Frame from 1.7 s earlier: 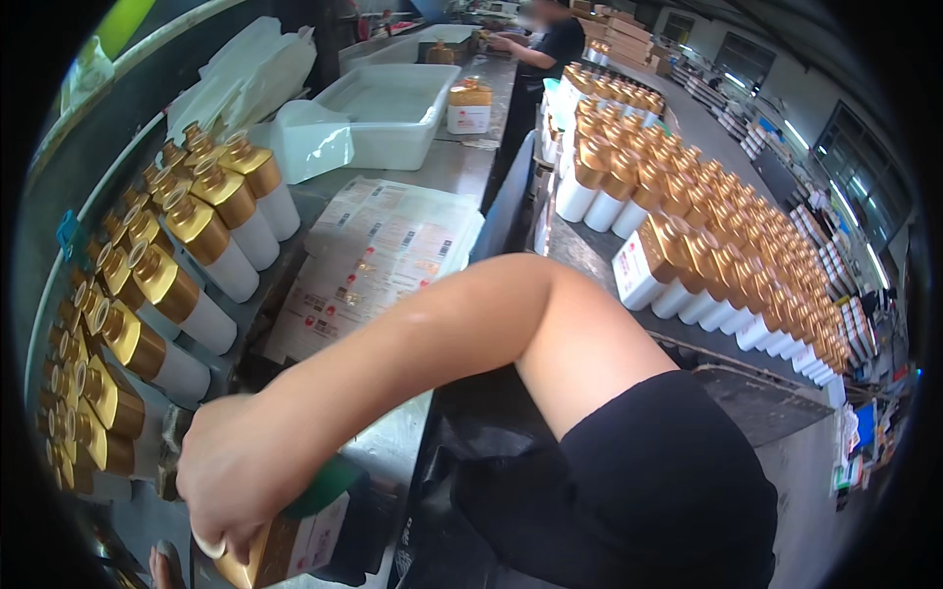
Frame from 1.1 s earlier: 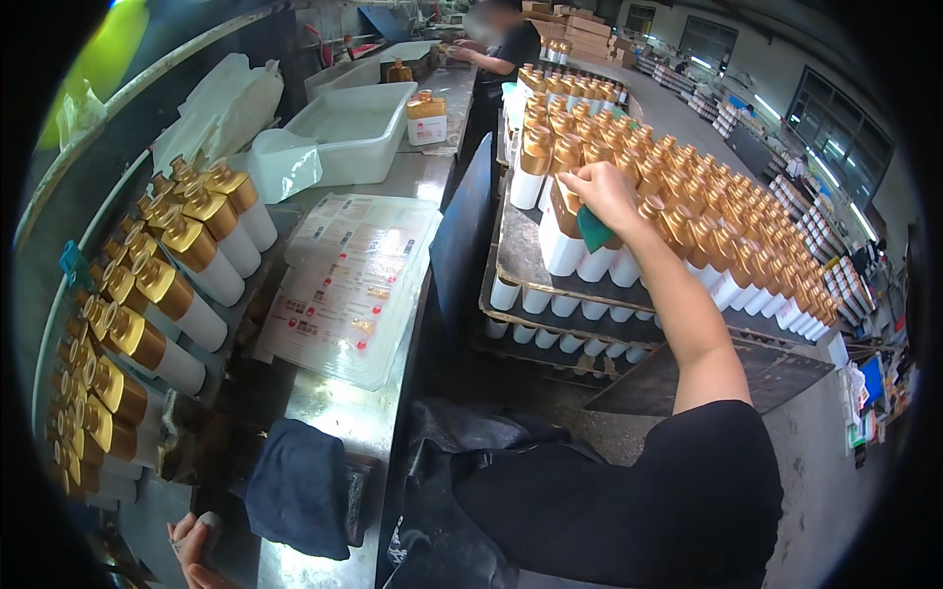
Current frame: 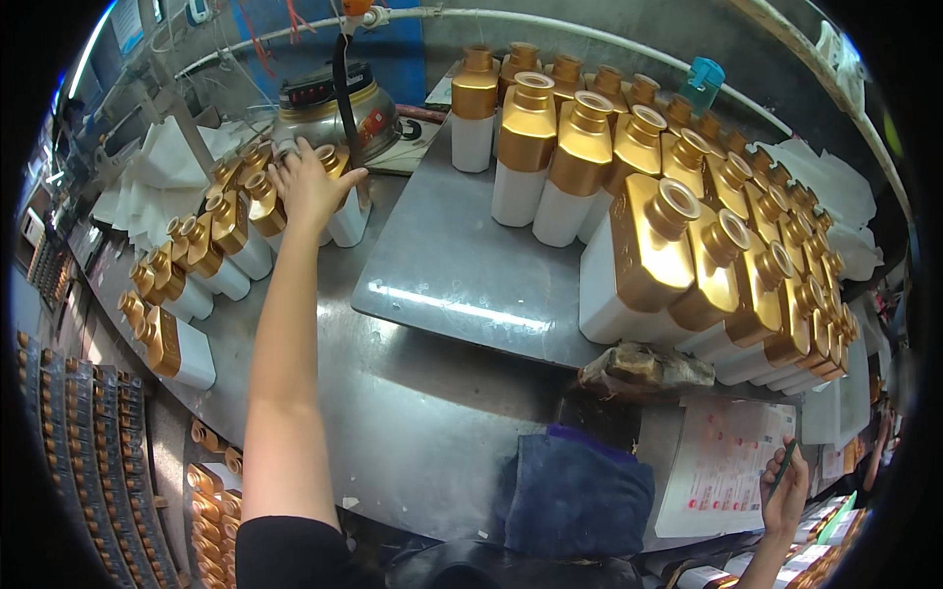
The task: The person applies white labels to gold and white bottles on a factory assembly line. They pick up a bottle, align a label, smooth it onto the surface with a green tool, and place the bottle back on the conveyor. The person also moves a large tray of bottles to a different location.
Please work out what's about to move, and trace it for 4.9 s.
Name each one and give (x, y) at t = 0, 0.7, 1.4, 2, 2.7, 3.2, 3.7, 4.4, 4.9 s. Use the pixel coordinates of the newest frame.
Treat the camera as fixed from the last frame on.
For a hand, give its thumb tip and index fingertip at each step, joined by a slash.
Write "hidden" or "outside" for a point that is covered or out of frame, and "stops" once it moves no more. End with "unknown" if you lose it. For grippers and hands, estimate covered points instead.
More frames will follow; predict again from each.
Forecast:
gold and white bottle: (342, 199) (332, 180) (424, 488) (519, 451) (603, 451) (616, 459) stops
green plastic scraper: (782, 465) (766, 506) (769, 500) (773, 460) (775, 491) (668, 529) (669, 529) (661, 526) (661, 528)
label with text and barcode: hidden hidden hidden hidden (767, 436) (604, 493) stops
left hand: (357, 176)/(313, 142) (340, 200)/(315, 161) (514, 483)/(511, 438) (520, 456)/(500, 412) (570, 506)/(549, 414) (596, 518)/(572, 408) (611, 469)/(569, 371) (605, 453)/(583, 376) (612, 495)/(575, 383)
right hand: (797, 448)/(788, 434) (781, 494)/(779, 475) (788, 469)/(784, 465) (782, 435)/(787, 443) (792, 440)/(792, 439) (654, 467)/(666, 450) (650, 477)/(694, 399) (645, 476)/(693, 401) (639, 483)/(694, 401)

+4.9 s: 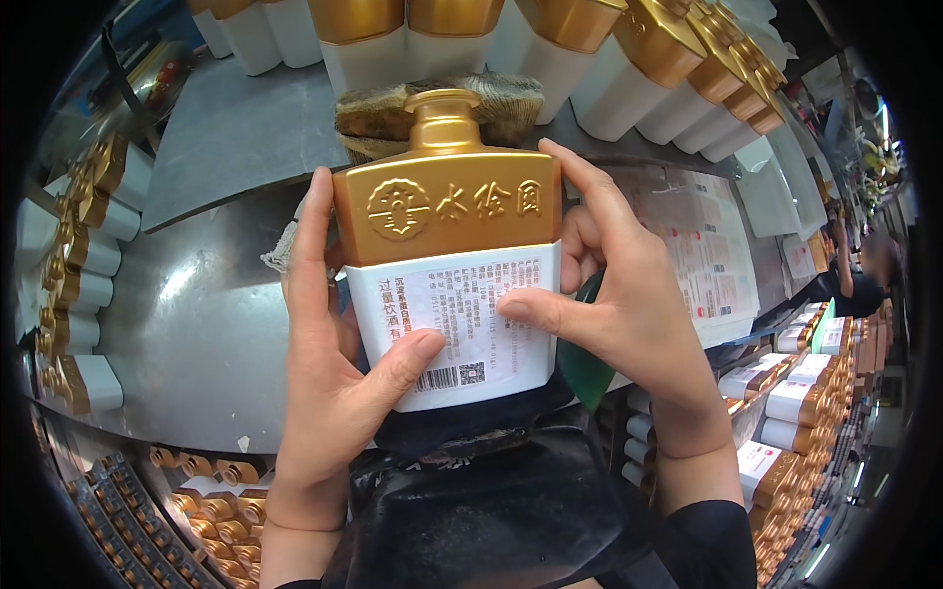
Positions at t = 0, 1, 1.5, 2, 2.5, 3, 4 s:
gold and white bottle: (449, 269) (452, 268) (457, 268) (438, 271) (465, 271) (446, 274) (418, 253)
green plastic scraper: (585, 365) (589, 360) (675, 196) (460, 127) (457, 455) (506, 361) hidden
label with text and barcode: (460, 324) (462, 327) (466, 327) (455, 329) (473, 326) (457, 330) (407, 294)
left hand: (445, 327)/(329, 184) (449, 331)/(326, 185) (453, 375)/(335, 198) (436, 374)/(325, 221) (303, 321)/(330, 239) (301, 336)/(315, 244) (382, 408)/(322, 274)
right hand: (517, 302)/(553, 159) (519, 305)/(554, 158) (696, 123)/(635, 129) (499, 251)/(476, 201) (530, 419)/(521, 424) (565, 370)/(541, 381) (463, 488)/(471, 479)

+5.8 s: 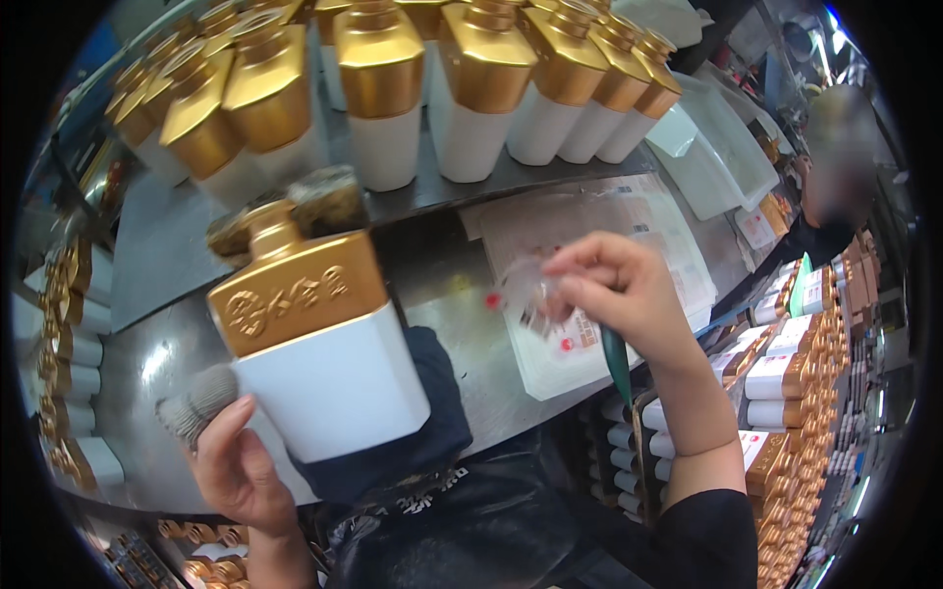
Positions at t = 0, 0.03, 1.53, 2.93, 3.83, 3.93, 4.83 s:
green plastic scraper: (616, 361) (618, 380) (453, 433) (449, 463) (441, 451) (440, 451) (468, 420)
label with red logo: (528, 299) (510, 318) (326, 386) stops
left hand: (247, 436)/(240, 401) (257, 438)/(248, 401) (276, 361)/(203, 290) (313, 413)/(293, 356) (317, 410)/(296, 353) (317, 409)/(296, 352) (311, 406)/(215, 316)
right hand: (563, 285)/(550, 270) (561, 304)/(546, 289) (375, 360)/(400, 245) (457, 449)/(479, 432) (445, 438)/(470, 423) (445, 438)/(470, 423) (412, 369)/(461, 373)

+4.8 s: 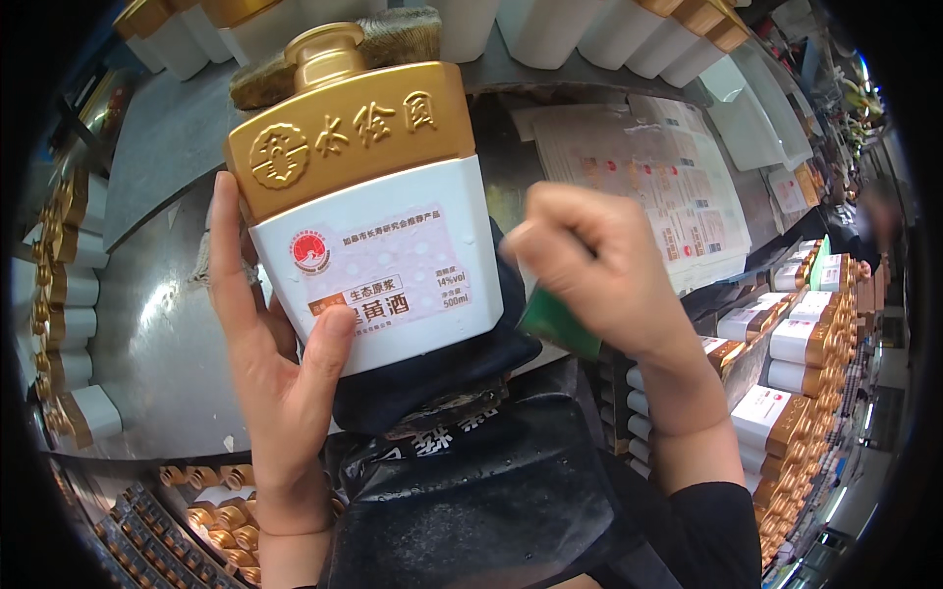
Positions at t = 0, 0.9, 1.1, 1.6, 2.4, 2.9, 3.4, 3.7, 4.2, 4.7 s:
green plastic scraper: (557, 321) (523, 366) (514, 370) (510, 368) (510, 364) (577, 290) (541, 320) (552, 291) (514, 368) (512, 370)
left hand: (354, 299)/(232, 184) (359, 305)/(243, 180) (362, 303)/(244, 182) (359, 307)/(241, 181) (363, 306)/(241, 185) (372, 306)/(242, 182) (370, 303)/(240, 181) (360, 308)/(241, 184) stops
right hand: (499, 249)/(543, 266) (527, 352)/(549, 322) (508, 351)/(534, 329) (505, 348)/(530, 326) (502, 345)/(532, 324) (556, 231)/(564, 253) (472, 297)/(521, 290) (531, 244)/(541, 239) (510, 338)/(528, 318) (509, 334)/(522, 317)

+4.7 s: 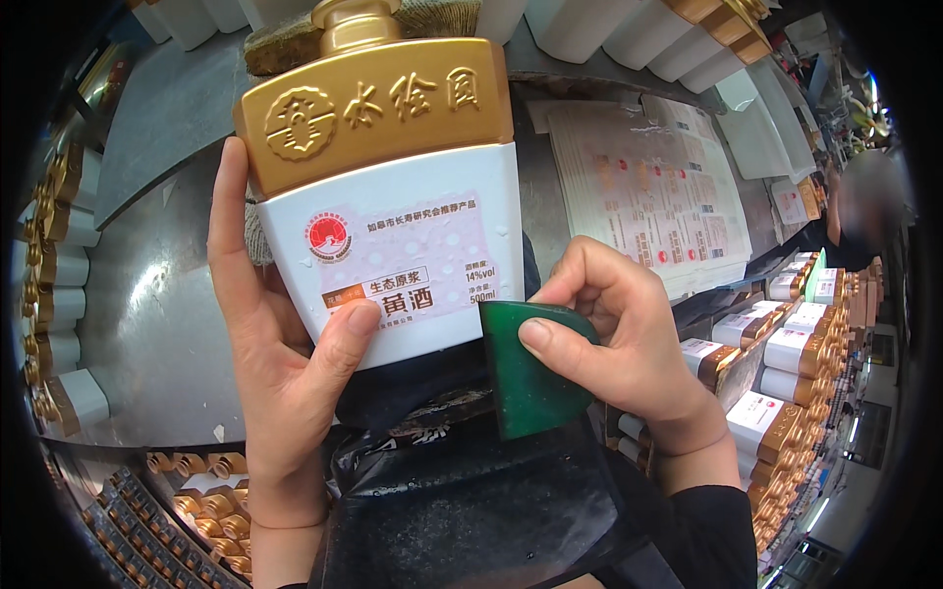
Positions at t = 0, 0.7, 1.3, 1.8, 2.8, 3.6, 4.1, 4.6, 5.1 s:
gold and white bottle: (386, 191) (385, 192) (384, 200) (391, 196) (394, 196) (343, 245) (307, 260) (317, 233) (292, 235)
green plastic scraper: (530, 368) (528, 363) (537, 376) (684, 191) (453, 328) (690, 223) (683, 245) (696, 249) (651, 202)
label with red logo: (399, 258) (397, 259) (400, 259) (414, 262) (416, 266) (337, 316) (297, 334) (305, 304) (277, 298)
left hand: (383, 301)/(248, 156) (381, 302)/(246, 158) (385, 302)/(260, 144) (371, 301)/(267, 162) (220, 281)/(239, 205) (185, 233)/(203, 188) (184, 189)/(185, 140) (175, 160)/(178, 129) (172, 195)/(155, 135)
right hand: (529, 331)/(542, 314) (519, 339)/(546, 313) (539, 345)/(551, 318) (674, 137)/(617, 106) (527, 329)/(488, 346) (695, 187)/(681, 205) (675, 189)/(658, 176) (698, 201)/(685, 185) (648, 154)/(637, 137)

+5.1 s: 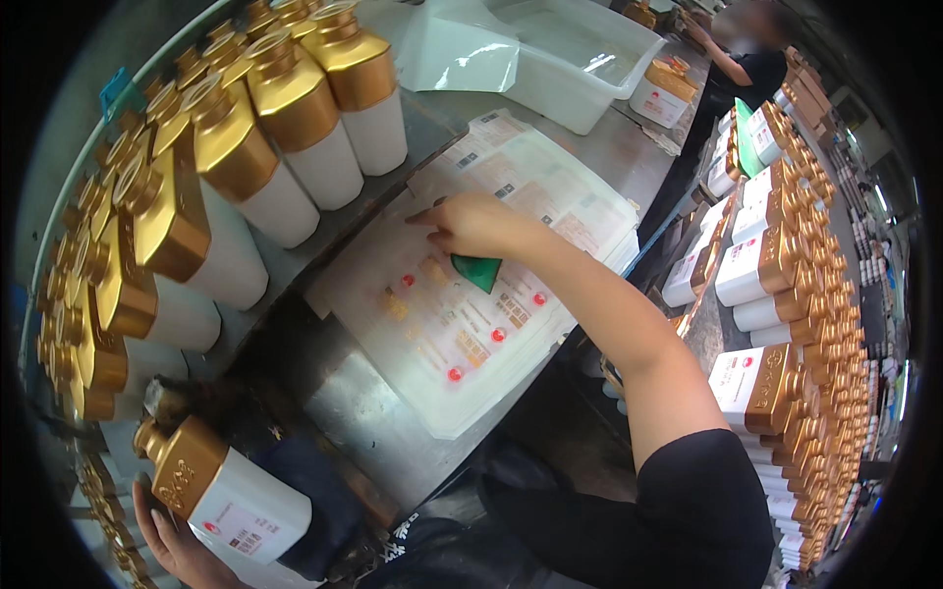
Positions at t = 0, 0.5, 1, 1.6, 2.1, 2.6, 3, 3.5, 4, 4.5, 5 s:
gold and white bottle: (228, 493) (220, 489) (227, 489) (233, 504) (237, 509) (235, 507) (236, 507) (233, 507) (237, 513) (233, 502) (207, 509)
green plastic scraper: (476, 271) (637, 239) (588, 250) (516, 368) (518, 333) (512, 326) (504, 338) (447, 247) (432, 236) (427, 272) (441, 484)
label with red logo: (242, 529) (233, 524) (240, 522) (248, 540) (250, 549) (249, 550) (249, 547) (246, 548) (252, 548) (251, 534) (233, 539)
left hand: (165, 505)/(138, 488) (164, 497)/(137, 492) (162, 518)/(140, 497) (158, 509)/(147, 482) (158, 509)/(146, 483) (158, 511)/(146, 484) (157, 512)/(144, 486) (158, 515)/(147, 491) (161, 517)/(151, 496) (148, 515)/(136, 488) (216, 538)/(195, 507)
right hand: (439, 233)/(424, 221) (655, 169)/(638, 164) (565, 185)/(557, 184) (474, 329)/(445, 306) (482, 288)/(444, 282) (476, 285)/(444, 279) (467, 295)/(438, 292) (409, 210)/(403, 203) (394, 214)/(392, 200) (383, 244)/(380, 234) (350, 467)/(349, 463)

